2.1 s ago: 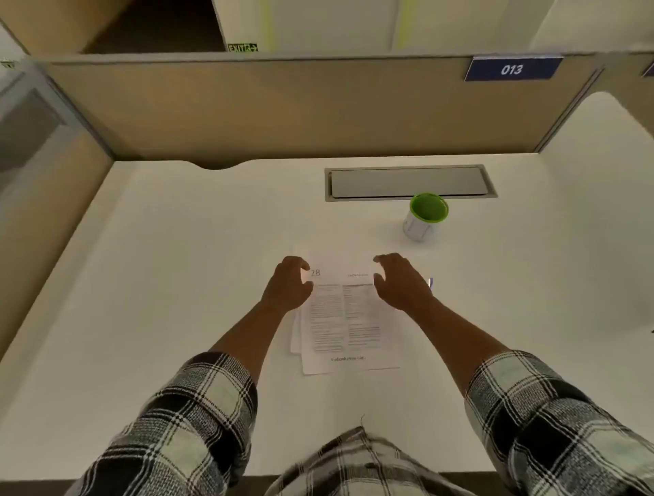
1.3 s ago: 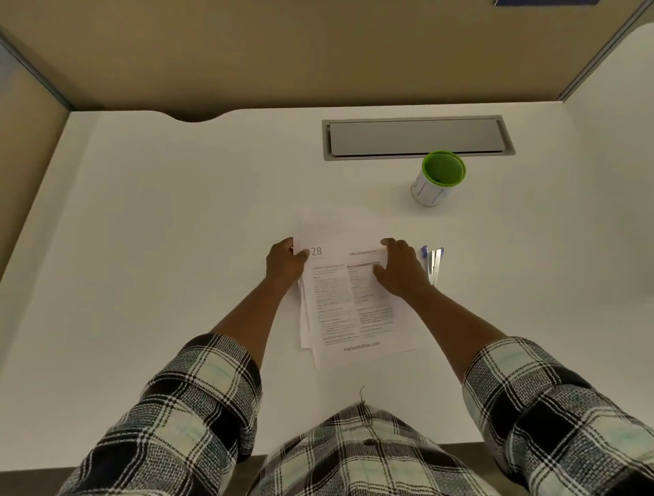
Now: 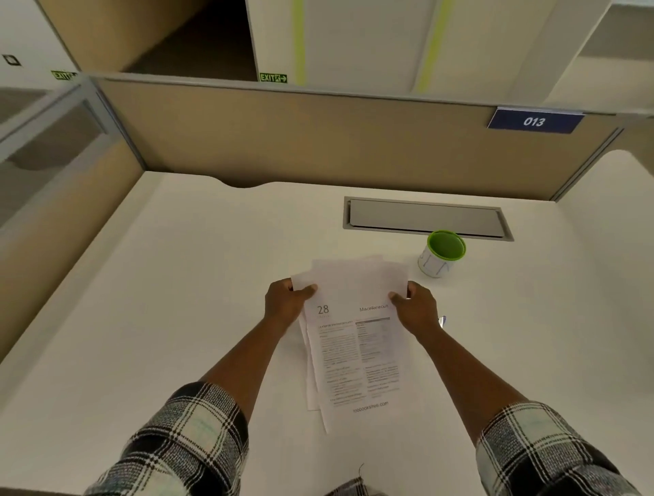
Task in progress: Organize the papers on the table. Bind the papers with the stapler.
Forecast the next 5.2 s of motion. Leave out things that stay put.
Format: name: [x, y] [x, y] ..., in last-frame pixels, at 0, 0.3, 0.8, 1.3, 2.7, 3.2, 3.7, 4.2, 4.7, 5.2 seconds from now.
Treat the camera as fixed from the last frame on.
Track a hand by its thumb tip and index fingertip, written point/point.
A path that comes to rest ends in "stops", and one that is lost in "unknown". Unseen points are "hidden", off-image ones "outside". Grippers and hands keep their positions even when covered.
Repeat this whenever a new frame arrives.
stack of printed papers: [357, 340] [358, 336] [369, 330] [337, 339] [351, 326] [340, 329] [337, 336] [338, 342] [349, 351] [351, 355]
silver and blue stapler: [442, 321] [442, 321] [442, 321] [442, 321] [442, 321] [442, 321] [438, 340] [428, 324] [387, 305] [370, 307]
left hand: [314, 287]/[310, 286] [309, 288]/[306, 282] [305, 272]/[309, 286] [309, 296]/[304, 288] [338, 264]/[326, 261] [315, 266]/[308, 268] [304, 275]/[301, 270] [307, 281]/[305, 277] [323, 290]/[316, 287] [329, 295]/[328, 291]
right hand: [392, 292]/[396, 291] [393, 289]/[395, 285] [386, 280]/[386, 280] [337, 343]/[334, 324] [361, 290]/[363, 280] [365, 305]/[376, 307] [431, 322]/[426, 327] [420, 318]/[432, 302] [391, 300]/[387, 306] [374, 305]/[365, 311]

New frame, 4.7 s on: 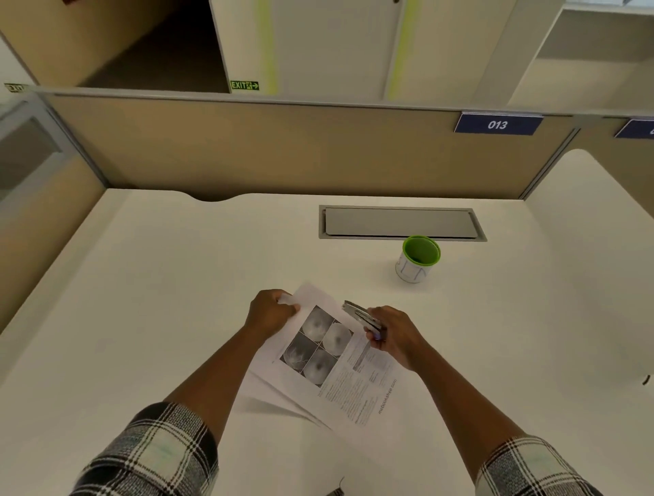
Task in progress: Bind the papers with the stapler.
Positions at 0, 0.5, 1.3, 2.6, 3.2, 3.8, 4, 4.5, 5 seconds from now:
silver and blue stapler: [364, 319] [326, 336] [300, 342] [301, 346] [307, 329] [300, 325] [298, 327] stops
left hand: [299, 306]/[292, 303] [305, 311]/[304, 307] [310, 309]/[307, 310] [314, 310]/[305, 298] [316, 308]/[310, 300] [315, 311]/[306, 297] [314, 304]/[309, 300] [318, 301]/[309, 300] [316, 299]/[310, 297]
right hand: [369, 312]/[365, 318] [351, 319]/[343, 326] [328, 324]/[331, 321] [334, 329]/[328, 322] [336, 323]/[331, 320] [329, 324]/[328, 317] [330, 324]/[326, 316] stops

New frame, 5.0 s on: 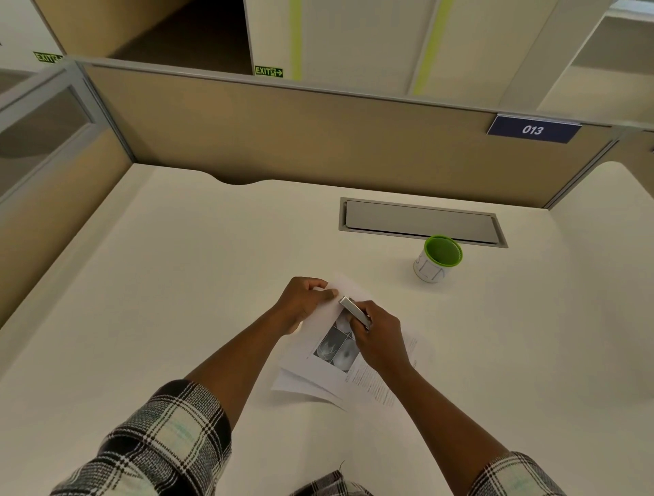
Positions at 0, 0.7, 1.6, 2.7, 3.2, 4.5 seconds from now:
stack of printed papers: [344, 358] [348, 351] [350, 344] [352, 344] [352, 347] [355, 352]
silver and blue stapler: [357, 312] [360, 314] [364, 315] [373, 307] [372, 308] [376, 313]
left hand: [337, 289]/[331, 286] [340, 296]/[333, 294] [343, 300]/[340, 293] [347, 288]/[339, 283] [349, 290]/[340, 283] [353, 297]/[345, 286]
right hand: [354, 315]/[348, 308] [356, 317]/[351, 309] [358, 318]/[357, 307] [365, 308]/[367, 293] [366, 311]/[367, 296] [369, 315]/[370, 300]

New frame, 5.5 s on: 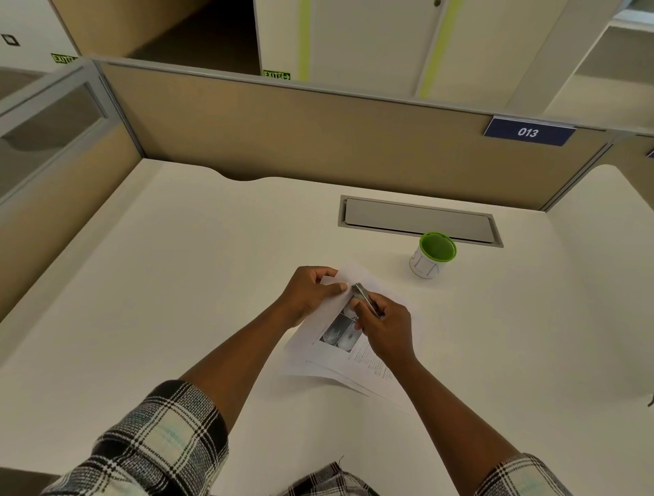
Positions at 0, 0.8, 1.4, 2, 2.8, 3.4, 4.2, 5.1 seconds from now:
stack of printed papers: [347, 335] [348, 337] [348, 339] [344, 344] [350, 338] [344, 348] stops
silver and blue stapler: [368, 301] [365, 304] [363, 304] [359, 305] [367, 307] [362, 308] [352, 304] [365, 316]
left hand: [347, 283]/[339, 273] [345, 283]/[337, 276] [344, 285]/[338, 276] [346, 287]/[337, 278] [346, 288]/[338, 279] [347, 289]/[335, 278] [347, 292]/[344, 293] [344, 291]/[338, 286]
right hand: [358, 301]/[354, 309] [358, 303]/[359, 294] [358, 305]/[357, 293] [360, 311]/[356, 292] [360, 308]/[359, 292] [360, 310]/[355, 294] [364, 309]/[359, 293] [360, 321]/[360, 307]

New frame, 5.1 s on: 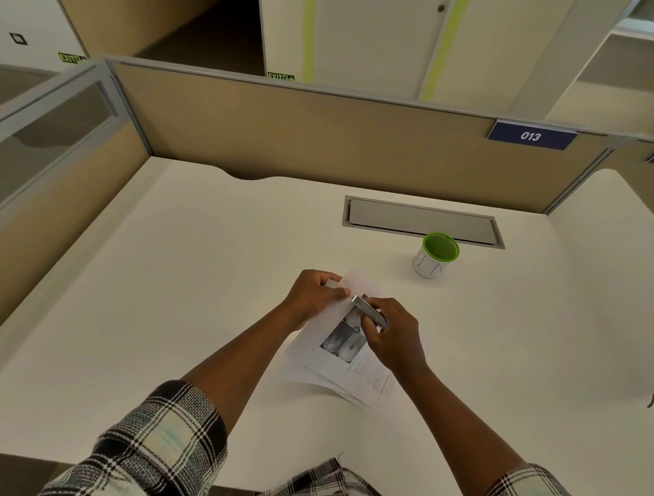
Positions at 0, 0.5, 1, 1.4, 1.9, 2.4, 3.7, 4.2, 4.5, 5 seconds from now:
stack of printed papers: [349, 346] [351, 329] [354, 329] [355, 333] [353, 344] [356, 324] [349, 339] [350, 337] [350, 332] [356, 334]
right hand: [365, 317]/[366, 303] [362, 308]/[362, 297] [363, 308]/[362, 308] [362, 308]/[365, 313] [364, 308]/[365, 292] [360, 308]/[361, 311] [361, 310]/[360, 296] [362, 312]/[355, 296] [361, 310]/[357, 311] [359, 309]/[363, 321]

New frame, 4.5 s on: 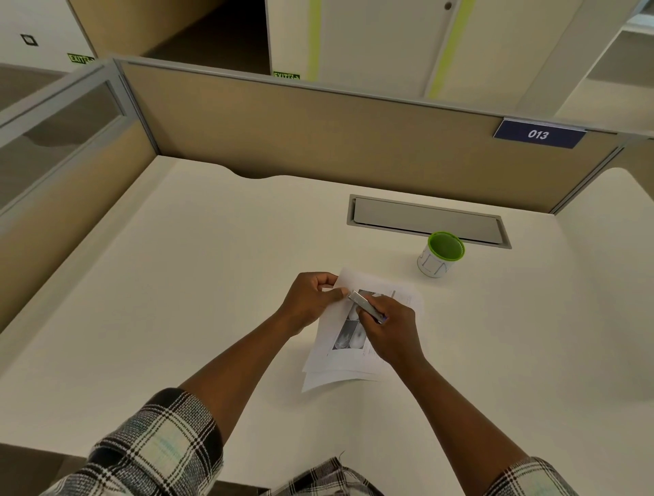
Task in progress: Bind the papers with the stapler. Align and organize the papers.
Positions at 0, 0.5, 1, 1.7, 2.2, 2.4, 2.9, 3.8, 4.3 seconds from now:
stack of printed papers: [354, 330] [359, 332] [357, 336] [352, 338] [350, 336] [350, 327] [353, 338] [366, 339] [355, 333]
silver and blue stapler: [367, 307] [368, 303] [365, 304] [364, 303] [363, 299] [375, 302] [426, 293] [412, 310] hidden
left hand: [348, 289]/[347, 286] [349, 286]/[348, 283] [351, 295]/[348, 287] [355, 294]/[341, 287] [348, 293]/[340, 288] [346, 293]/[339, 287] [328, 293]/[329, 296] [309, 288]/[325, 287] [334, 280]/[343, 271]
right hand: [365, 308]/[361, 310] [363, 307]/[367, 319] [359, 304]/[364, 322] [359, 305]/[363, 324] [359, 301]/[360, 313] [367, 304]/[364, 306] [424, 291]/[421, 298] [415, 316]/[421, 316] [366, 272]/[364, 272]

